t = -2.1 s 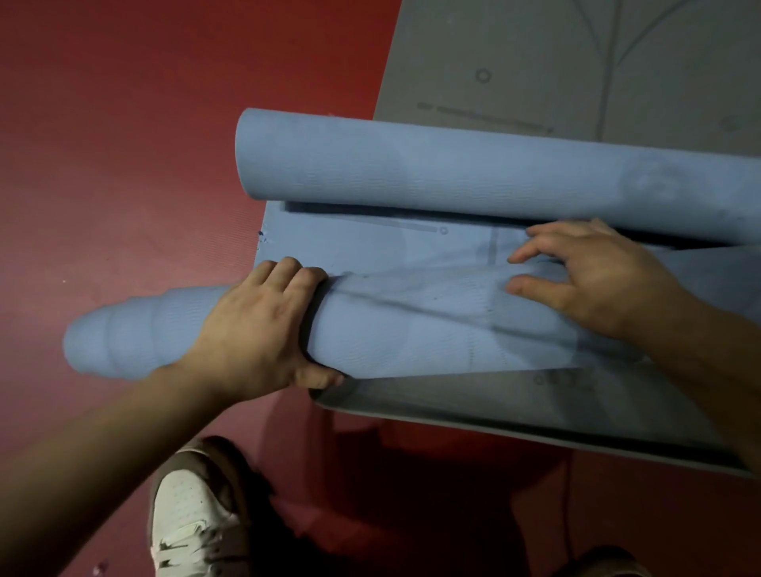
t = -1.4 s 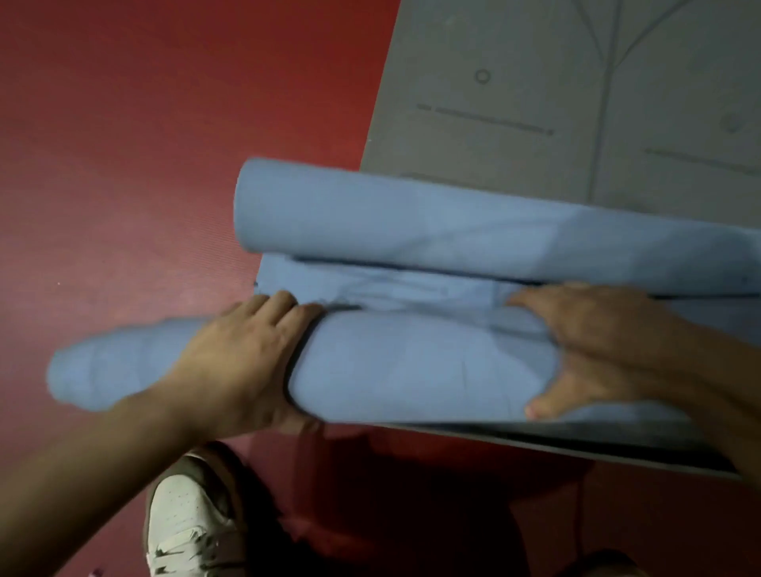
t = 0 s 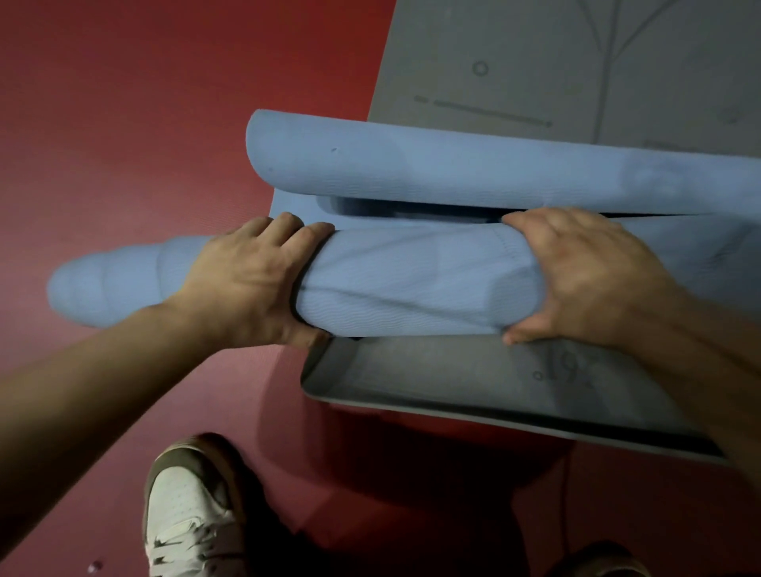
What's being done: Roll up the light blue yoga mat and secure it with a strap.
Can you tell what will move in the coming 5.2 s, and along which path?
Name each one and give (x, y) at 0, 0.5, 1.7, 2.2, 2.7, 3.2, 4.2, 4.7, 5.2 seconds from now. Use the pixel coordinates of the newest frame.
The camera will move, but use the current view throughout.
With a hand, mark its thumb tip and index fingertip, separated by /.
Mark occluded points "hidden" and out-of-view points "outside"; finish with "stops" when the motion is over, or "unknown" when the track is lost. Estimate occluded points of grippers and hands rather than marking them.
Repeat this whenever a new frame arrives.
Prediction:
light blue yoga mat: (452, 274) (452, 339) (450, 345) (442, 341) (409, 334) hidden hidden hidden hidden
left hand: (332, 340)/(322, 234) (311, 389)/(319, 289) (330, 383)/(309, 291) (344, 391)/(314, 284) (344, 390)/(300, 370) unknown
right hand: (497, 349)/(503, 221) (498, 404)/(498, 276) (527, 420)/(523, 310) (399, 334)/(418, 276) (377, 392)/(362, 248) unknown

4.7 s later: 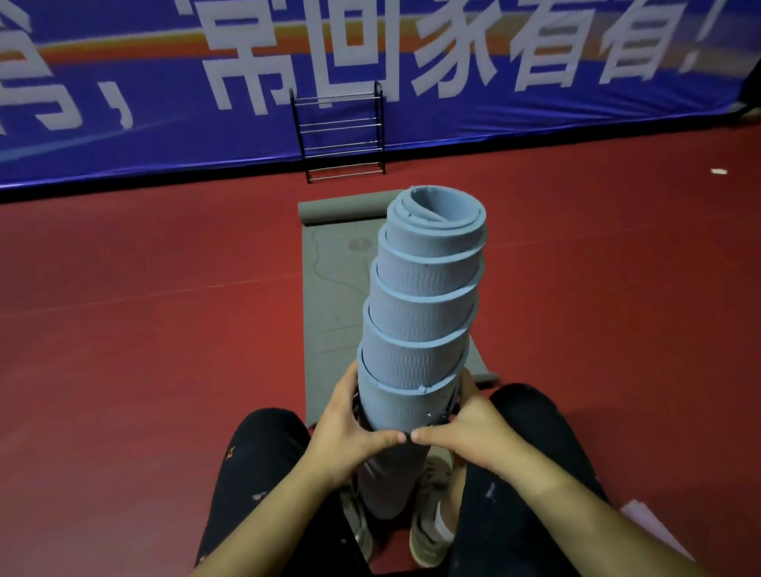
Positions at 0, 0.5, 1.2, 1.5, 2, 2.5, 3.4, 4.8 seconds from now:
light blue yoga mat: (414, 369) (412, 370) (413, 342) (402, 360) (382, 392) (384, 399) (385, 393) (379, 394)
left hand: (412, 434)/(376, 354) (414, 431)/(372, 354) (444, 172)/(426, 229) (424, 230)/(414, 246) (363, 281)/(370, 307) (369, 303)/(366, 316) (364, 307)/(373, 324) (347, 310)/(363, 333)
right hand: (417, 438)/(434, 372) (403, 434)/(431, 367) (489, 224)/(437, 257) (425, 206)/(410, 249) (390, 286)/(387, 306) (378, 298)/(380, 302) (368, 301)/(369, 322) (357, 306)/(366, 333)

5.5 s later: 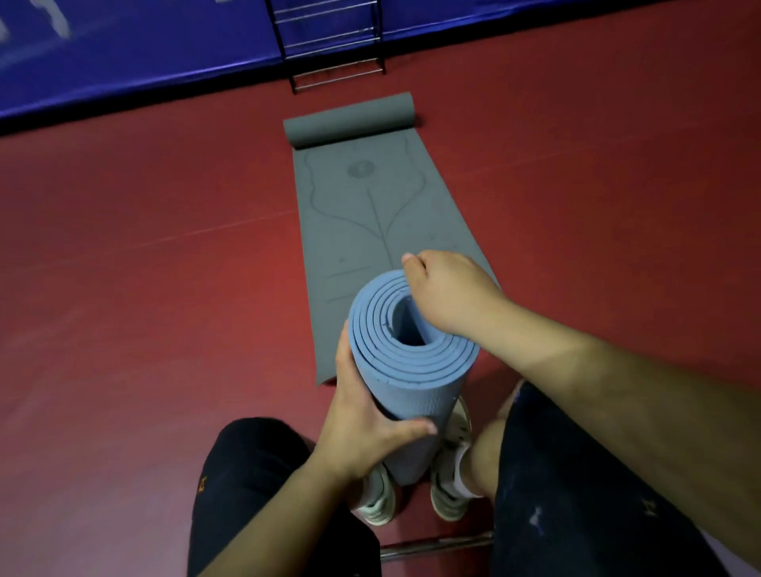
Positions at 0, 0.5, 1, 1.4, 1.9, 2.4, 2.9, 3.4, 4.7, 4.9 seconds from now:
light blue yoga mat: (410, 381) (499, 338) (577, 330) (577, 323) (578, 318) (561, 313) (523, 347) (438, 424) (420, 428) (421, 421)
black elastic loop strap: hidden hidden (563, 419) (563, 419) (556, 415) (608, 393) (605, 314) (445, 351) (426, 375) (431, 385)
left hand: (445, 424)/(360, 318) (524, 358)/(480, 259) (623, 326)/(596, 241) (632, 316)/(601, 241) (622, 314)/(598, 241) (602, 311)/(565, 233) (549, 358)/(515, 260) (471, 431)/(407, 331) (355, 339)/(345, 381) (356, 329)/(350, 346)
right hand: (409, 249)/(426, 288) (568, 200)/(512, 242) (624, 355)/(601, 370) (581, 428)/(575, 435) (554, 440)/(562, 436) (603, 402)/(597, 400) (614, 300)/(615, 282) (409, 350)/(380, 320) (429, 292)/(431, 300) (421, 288)/(424, 297)

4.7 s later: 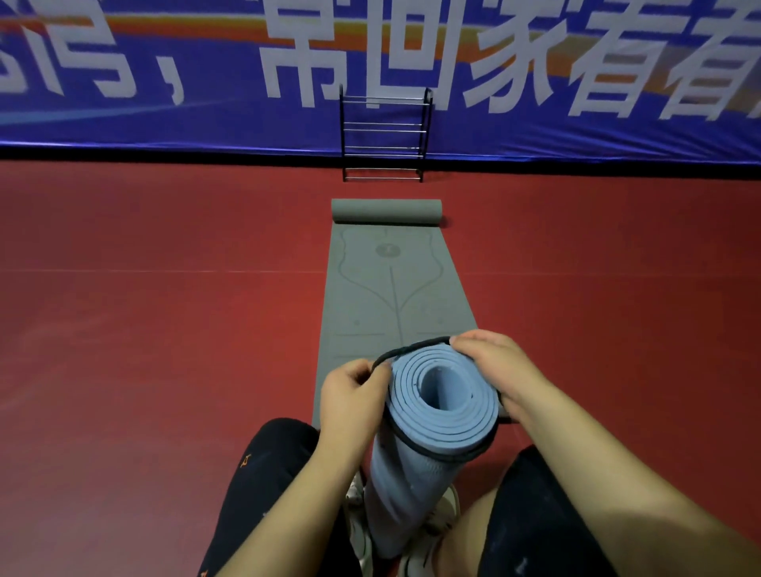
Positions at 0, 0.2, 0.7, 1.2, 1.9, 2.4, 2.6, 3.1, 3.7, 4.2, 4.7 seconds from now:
light blue yoga mat: (426, 452) (425, 452) (430, 445) (428, 448) (429, 438) (429, 436) (427, 437) (428, 436) (428, 440) (428, 438) (419, 378)
black elastic loop strap: (436, 410) (437, 423) (444, 461) (439, 484) (433, 478) (423, 486) (420, 493) (417, 493) (419, 500) (420, 496) (430, 433)
left hand: (387, 366)/(377, 394) (385, 362)/(380, 374) (402, 371)/(375, 336) (431, 466)/(402, 386) (437, 470)/(398, 377) (415, 501)/(379, 403) (414, 502)/(387, 420) (408, 500)/(380, 419) (410, 502)/(379, 417) (429, 499)/(397, 414) (433, 434)/(403, 369)
right hand: (448, 344)/(448, 352) (441, 342)/(443, 349) (473, 343)/(463, 352) (464, 430)/(465, 386) (431, 468)/(474, 390) (431, 479)/(463, 413) (427, 492)/(446, 431) (423, 496)/(445, 436) (419, 506)/(438, 448) (419, 499)/(431, 451) (426, 432)/(451, 372)

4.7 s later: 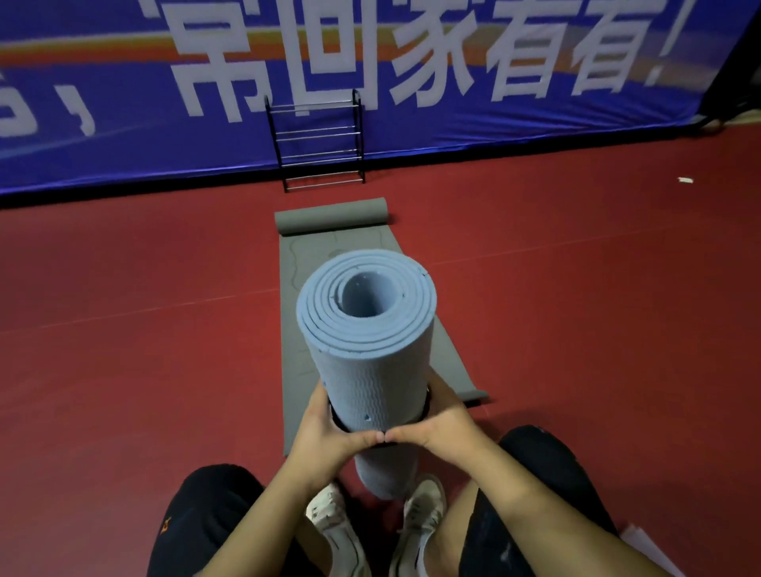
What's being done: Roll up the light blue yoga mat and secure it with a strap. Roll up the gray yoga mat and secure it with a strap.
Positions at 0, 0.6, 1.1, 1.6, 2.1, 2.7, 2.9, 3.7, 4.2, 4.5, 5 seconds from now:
light blue yoga mat: (375, 381) (491, 308) (681, 538) outside outside outside outside hidden hidden hidden hidden
black elastic loop strap: (383, 438) (549, 389) (715, 541) outside outside hidden hidden hidden hidden hidden hidden
gray yoga mat: (327, 244) (327, 244) (327, 244) (327, 244) (327, 244) (327, 244) (327, 244) (367, 315) (365, 346) stops
left hand: (388, 438)/(352, 377) (533, 366)/(488, 326) (703, 500)/(675, 486) outside/(647, 576) (582, 517)/(559, 505) (397, 371)/(389, 356) (353, 369)/(352, 365) (367, 422)/(366, 426) (369, 435)/(365, 415) (363, 433)/(364, 415) (361, 443)/(361, 436)
right hand: (380, 437)/(400, 371) (534, 365)/(524, 302) (685, 492)/(674, 472) outside/(662, 549) (591, 518)/(560, 472) (432, 393)/(421, 364) (423, 391)/(414, 369) (405, 408)/(401, 401) (402, 423)/(398, 409) (403, 423)/(400, 409) (395, 430)/(396, 430)

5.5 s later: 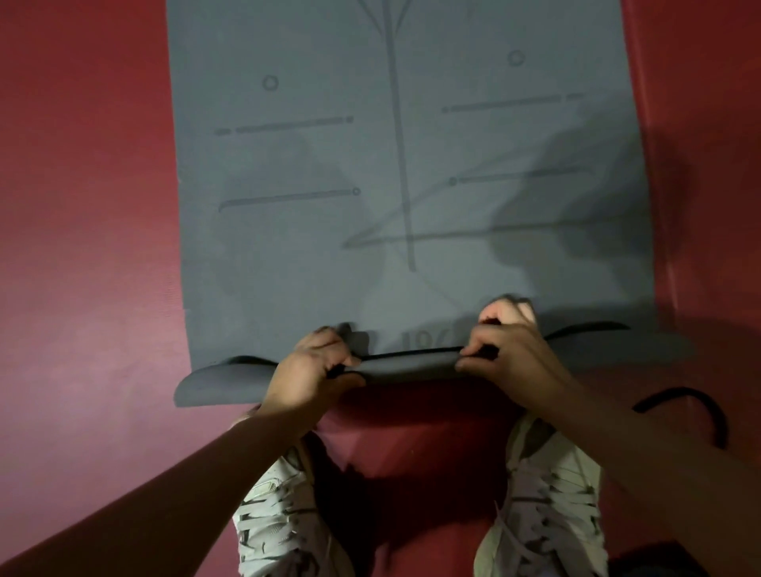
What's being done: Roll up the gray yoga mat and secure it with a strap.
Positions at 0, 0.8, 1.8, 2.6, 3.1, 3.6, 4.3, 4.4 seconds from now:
left hand: (367, 378)/(359, 356) (338, 399)/(344, 340) (339, 375)/(332, 345) (338, 363)/(332, 331) (328, 346)/(322, 323) (331, 353)/(321, 328) (330, 341)/(314, 322) (327, 335)/(312, 317)
right hand: (453, 365)/(465, 358) (482, 359)/(454, 324) (486, 370)/(493, 341) (477, 362)/(481, 339) (475, 337)/(471, 319) (470, 337)/(469, 320) (474, 321)/(469, 306) (472, 317)/(467, 302)

